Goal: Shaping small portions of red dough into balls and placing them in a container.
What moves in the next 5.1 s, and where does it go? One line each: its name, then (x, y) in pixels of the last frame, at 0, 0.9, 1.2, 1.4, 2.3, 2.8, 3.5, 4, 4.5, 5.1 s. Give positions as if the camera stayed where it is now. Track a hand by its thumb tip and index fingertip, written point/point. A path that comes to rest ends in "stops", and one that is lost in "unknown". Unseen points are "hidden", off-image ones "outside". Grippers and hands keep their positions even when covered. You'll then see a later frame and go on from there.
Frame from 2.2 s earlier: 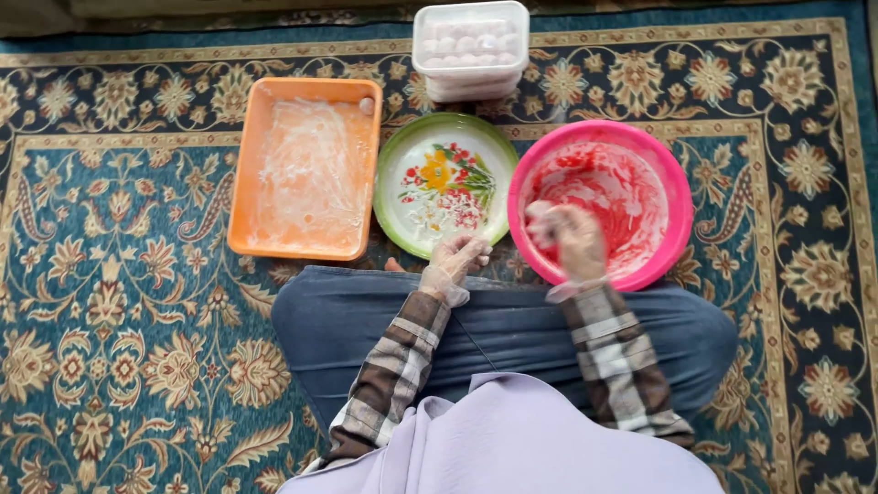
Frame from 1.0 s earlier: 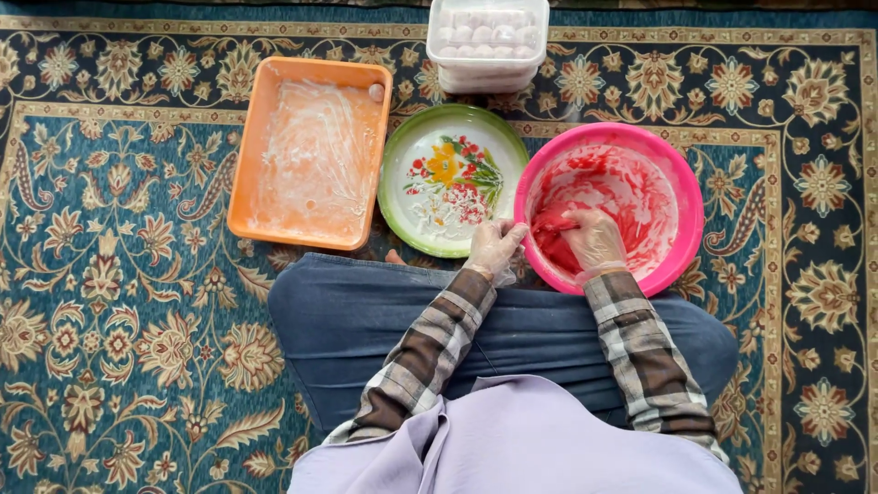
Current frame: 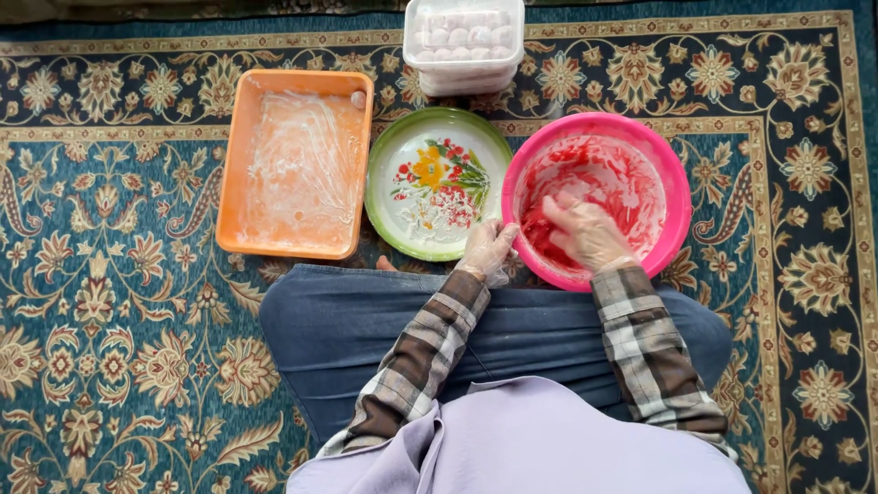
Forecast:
small portion of red dough: (562, 220) (554, 230) (553, 230) (552, 231) (579, 225) (585, 221) (491, 241) (426, 246) (404, 255) (420, 246)
left hand: (518, 226)/(514, 242) (516, 235)/(514, 248) (517, 233)/(515, 248) (513, 234)/(513, 247) (519, 235)/(521, 249) (517, 235)/(518, 250) (521, 256)/(503, 218) (434, 257)/(433, 239) (421, 257)/(418, 244) (409, 247)/(412, 240)
right hand: (553, 235)/(542, 207) (544, 244)/(550, 228) (548, 243)/(556, 224) (546, 240)/(556, 225) (579, 223)/(589, 210) (595, 201)/(605, 187) (528, 244)/(501, 210) (460, 256)/(456, 224) (399, 258)/(400, 242) (433, 241)/(440, 231)

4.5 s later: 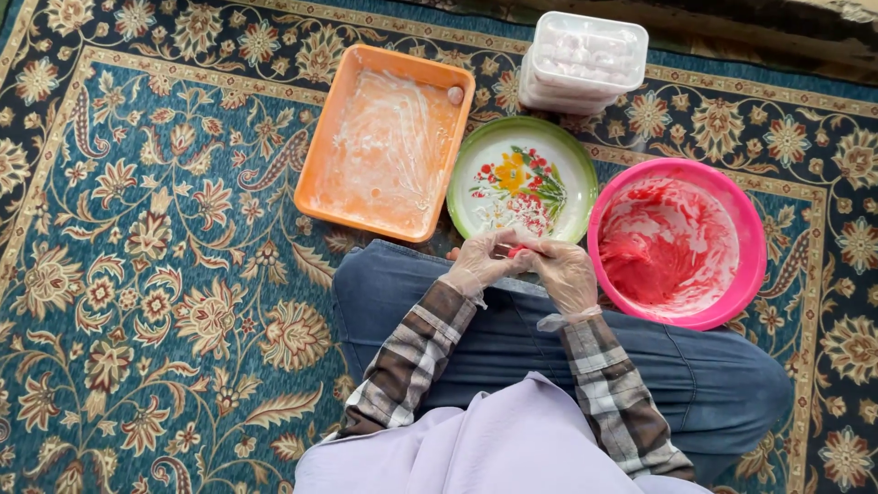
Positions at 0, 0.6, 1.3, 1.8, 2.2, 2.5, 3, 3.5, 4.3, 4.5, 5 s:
small portion of red dough: (517, 251) (529, 246) (526, 231) (525, 247) (510, 248) (523, 252) (534, 260) (541, 260) (515, 238) (517, 238) (524, 240)
left hand: (536, 256)/(527, 244) (519, 245)/(517, 238) (524, 236)/(524, 223) (522, 243)/(528, 232) (526, 254)/(521, 246) (533, 253)/(525, 247) (531, 260)/(522, 252) (537, 260)/(527, 252) (518, 235)/(512, 232) (520, 236)/(513, 233) (525, 240)/(524, 230)
right hand: (514, 253)/(518, 238) (546, 244)/(554, 235) (533, 247)/(536, 217) (520, 264)/(539, 215) (522, 264)/(519, 249) (543, 261)/(544, 250) (538, 283)/(541, 247) (548, 269)/(558, 253) (679, 248)/(697, 235) (623, 262)/(653, 241) (514, 260)/(537, 226)

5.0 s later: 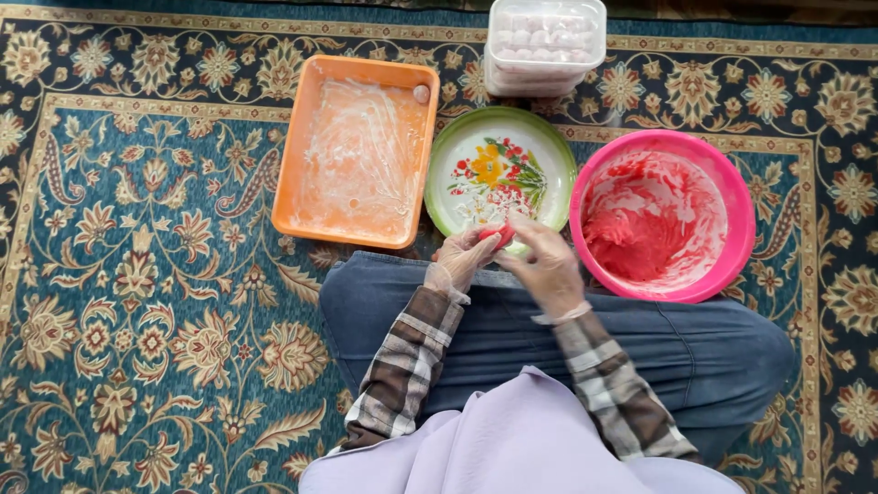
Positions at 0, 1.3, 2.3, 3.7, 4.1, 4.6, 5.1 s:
right hand: (489, 257)/(507, 220) (525, 229)/(538, 193) (517, 239)/(520, 228) (509, 239)/(524, 202) (497, 240)/(493, 225) (529, 239)/(534, 222) (498, 235)/(501, 210)

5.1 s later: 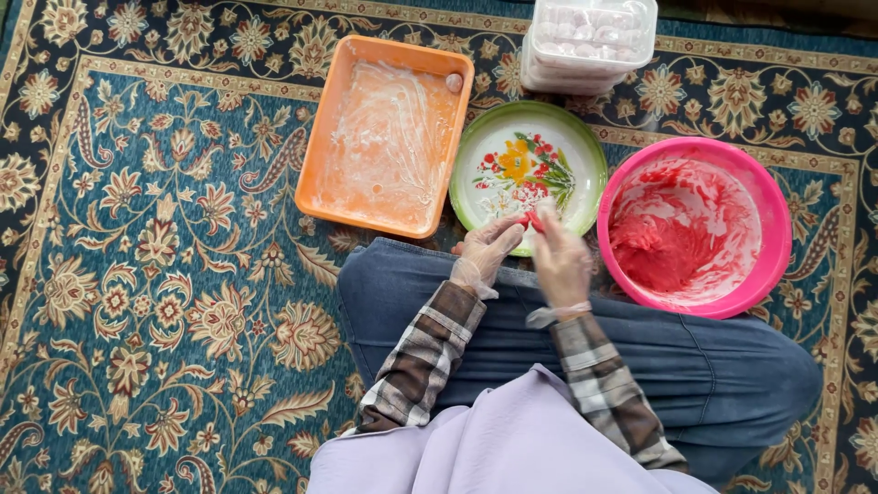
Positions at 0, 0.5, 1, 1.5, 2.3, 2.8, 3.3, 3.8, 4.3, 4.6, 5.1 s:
small portion of red dough: (531, 220) (526, 229) (528, 240) (537, 235) (521, 226) (529, 236) (538, 228) (505, 217) (519, 232) (520, 231) (533, 233)
right hand: (529, 234)/(536, 208) (516, 246)/(533, 200) (530, 244)/(535, 231) (563, 237)/(573, 224) (545, 231)/(556, 207) (539, 237)/(544, 226) (574, 231)/(578, 220) (513, 245)/(525, 207) (512, 234)/(520, 218) (527, 236)/(533, 222) (556, 233)/(562, 222)

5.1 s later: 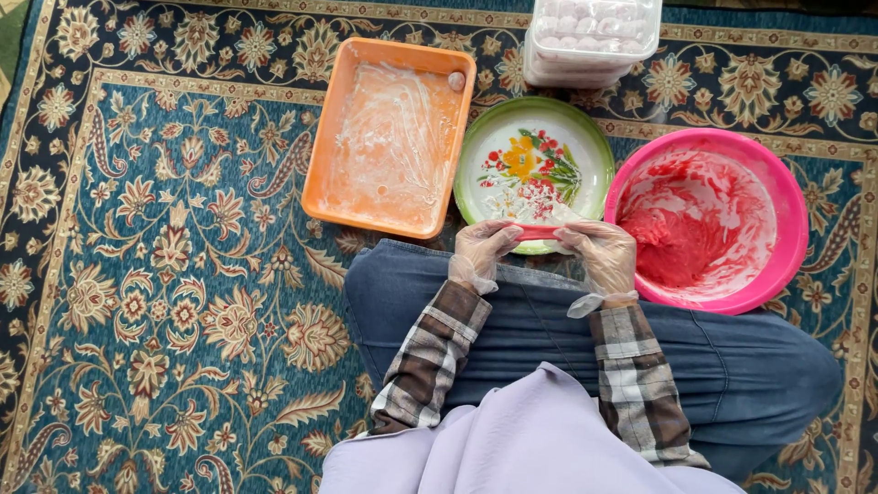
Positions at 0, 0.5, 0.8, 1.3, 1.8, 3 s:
small portion of red dough: (536, 232) (541, 221) (515, 220) (526, 228) (541, 234) (549, 235)
left hand: (518, 229)/(511, 221) (524, 229)/(516, 214) (523, 225)/(515, 208) (540, 228)/(530, 213) (527, 233)/(521, 223) (540, 235)/(538, 224)
right hand: (559, 231)/(564, 220) (546, 228)/(551, 211) (516, 256)/(521, 210) (523, 229)/(529, 211) (561, 231)/(566, 219) (565, 247)/(567, 221)

